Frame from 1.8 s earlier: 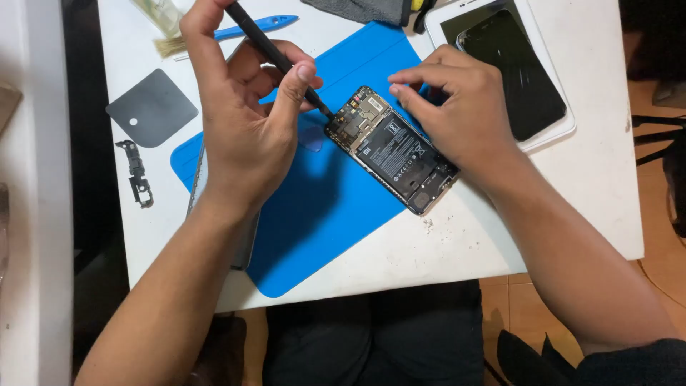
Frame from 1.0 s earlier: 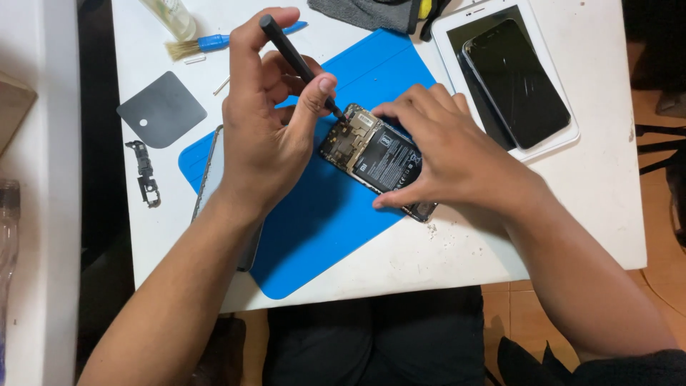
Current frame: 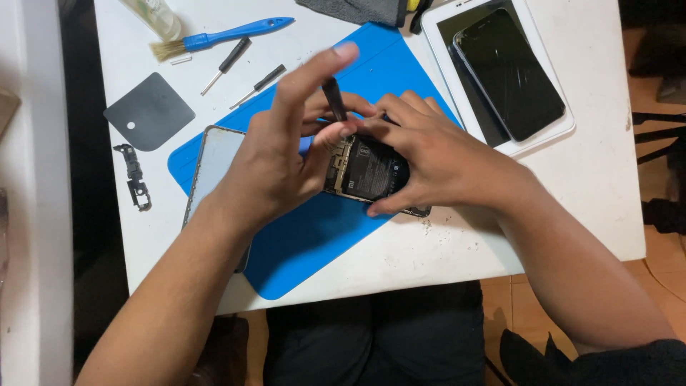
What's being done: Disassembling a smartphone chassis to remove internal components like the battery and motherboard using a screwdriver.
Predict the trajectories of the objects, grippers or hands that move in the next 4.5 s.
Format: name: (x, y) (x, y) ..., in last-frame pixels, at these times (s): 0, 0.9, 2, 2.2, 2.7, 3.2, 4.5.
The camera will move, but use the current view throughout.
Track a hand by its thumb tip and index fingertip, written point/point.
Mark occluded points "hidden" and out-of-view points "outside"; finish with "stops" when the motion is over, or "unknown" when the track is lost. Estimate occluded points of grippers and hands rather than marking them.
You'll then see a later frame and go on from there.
black precision screwdriver: (338, 105) (329, 93) (338, 101) (339, 101) (346, 104) (336, 96) (342, 102)
left hand: (352, 131)/(341, 60) (350, 117)/(323, 48) (349, 124)/(336, 64) (353, 126)/(341, 61) (353, 127)/(347, 67) (344, 118)/(331, 48) (353, 123)/(339, 60)

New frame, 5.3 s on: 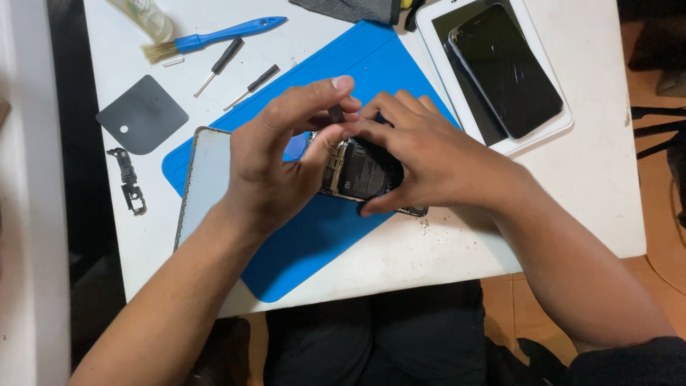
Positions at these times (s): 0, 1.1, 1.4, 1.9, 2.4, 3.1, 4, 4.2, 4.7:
black precision screwdriver: (338, 116) (332, 106) (331, 105) (332, 102) (333, 104) (335, 107) (346, 124) (346, 131) (322, 98)
left hand: (342, 126)/(339, 88) (342, 120)/(327, 70) (337, 120)/(327, 70) (337, 117)/(328, 64) (336, 121)/(327, 70) (341, 120)/(335, 71) (365, 131)/(363, 96) (369, 140)/(363, 101) (353, 120)/(346, 69)
right hand: (364, 217)/(333, 132) (365, 217)/(330, 126) (363, 216)/(329, 128) (364, 218)/(336, 134) (363, 217)/(335, 134) (364, 214)/(327, 122) (360, 206)/(347, 143) (360, 196)/(344, 118) (364, 172)/(357, 135)

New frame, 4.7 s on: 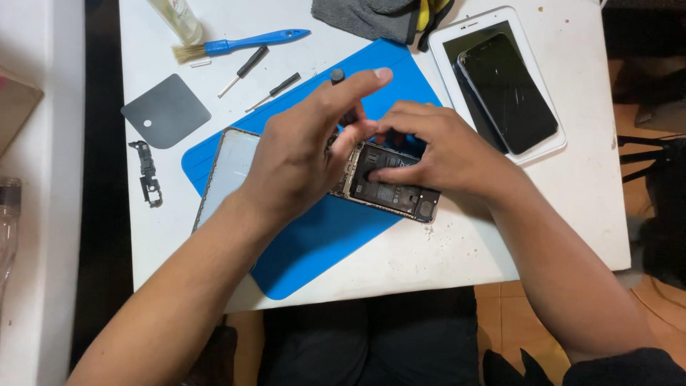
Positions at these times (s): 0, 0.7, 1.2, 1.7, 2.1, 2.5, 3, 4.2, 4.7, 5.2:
black precision screwdriver: (346, 105) (353, 115) (359, 114) (352, 112) (354, 114) (343, 116) (347, 109) (321, 93) (259, 53) (336, 110)
left hand: (370, 128)/(375, 80) (353, 109)/(364, 77) (367, 124)/(374, 84) (366, 114)/(371, 81) (371, 122)/(370, 87) (371, 123)/(365, 89) (352, 114)/(364, 65) (342, 89)/(308, 22) (276, 39)/outside (357, 121)/(343, 54)
right hand: (374, 178)/(371, 143) (373, 178)/(366, 146) (374, 174)/(368, 148) (372, 176)/(367, 148) (372, 176)/(366, 147) (372, 176)/(367, 148) (372, 175)/(369, 148) (372, 182)/(362, 136) (389, 208)/(376, 141) (375, 219)/(366, 141)

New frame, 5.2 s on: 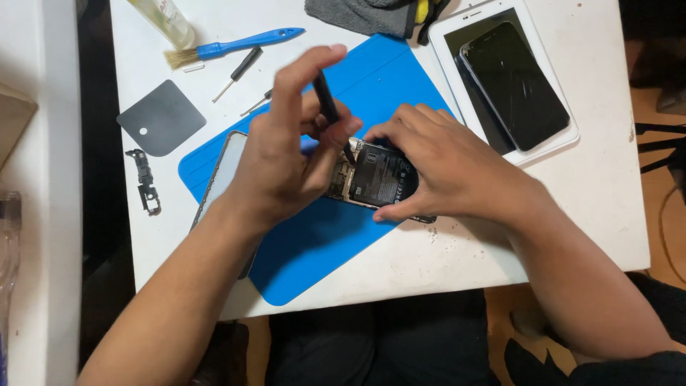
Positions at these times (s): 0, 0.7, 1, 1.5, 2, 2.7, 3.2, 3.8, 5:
black precision screwdriver: (331, 114) (357, 133) (352, 128) (360, 141) (357, 134) (339, 128) (338, 124) (331, 120) (327, 108)
left hand: (355, 124)/(335, 56) (360, 149)/(387, 101) (365, 139)/(375, 99) (382, 160)/(378, 123) (380, 153)/(382, 98) (372, 136)/(359, 101) (345, 117)/(360, 85) (365, 127)/(349, 89) (346, 113)/(336, 55)
right hand: (378, 222)/(367, 142) (379, 220)/(362, 132) (379, 210)/(363, 137) (374, 211)/(366, 138) (367, 203)/(361, 148) (357, 177)/(356, 155) (362, 174)/(360, 153) (362, 177)/(359, 156) (363, 173)/(361, 158)

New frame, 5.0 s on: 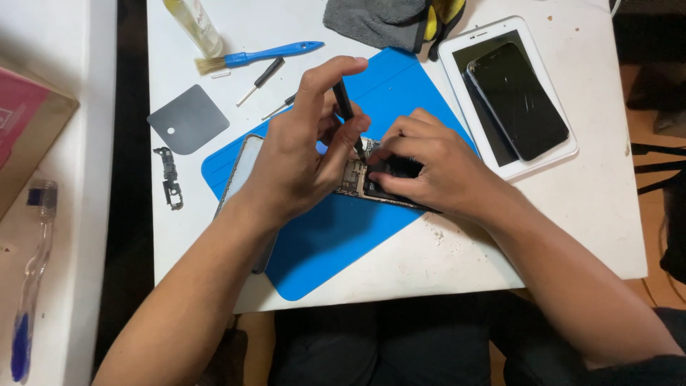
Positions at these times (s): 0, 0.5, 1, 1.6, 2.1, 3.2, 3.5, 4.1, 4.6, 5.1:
black precision screwdriver: (347, 115) (347, 116) (344, 113) (340, 110) (353, 121) (359, 131) (364, 130) (362, 125) (373, 128) hidden
left hand: (364, 120)/(359, 67) (363, 121)/(356, 67) (361, 117)/(351, 61) (352, 111)/(343, 56) (366, 137)/(368, 82) (381, 140)/(366, 116) (372, 131)/(377, 101) (369, 124)/(366, 82) (378, 137)/(383, 85) (397, 155)/(411, 137)
right hand: (375, 177)/(373, 164) (378, 175)/(374, 165) (376, 175)/(374, 166) (374, 178)/(373, 165) (376, 186)/(373, 167) (387, 165)/(381, 153) (386, 166)/(376, 158) (385, 177)/(372, 161) (386, 176)/(371, 164) (379, 176)/(380, 173)

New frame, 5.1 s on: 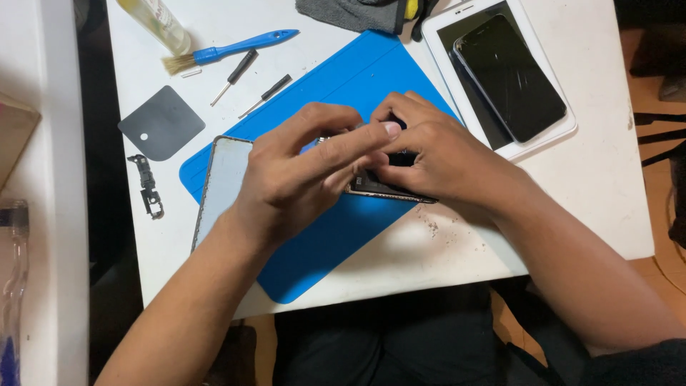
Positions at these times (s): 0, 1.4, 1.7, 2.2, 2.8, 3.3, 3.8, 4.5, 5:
black precision screwdriver: hidden (365, 142) (361, 143) (356, 139) (353, 127) (351, 128) (356, 132) (347, 119) (337, 109)
left hand: (379, 146)/(388, 126) (361, 151)/(385, 118) (379, 157)/(381, 116) (372, 153)/(382, 103) (358, 142)/(372, 90) (344, 137)/(371, 89) (349, 140)/(380, 96) (352, 135)/(360, 76) (345, 125)/(343, 59)

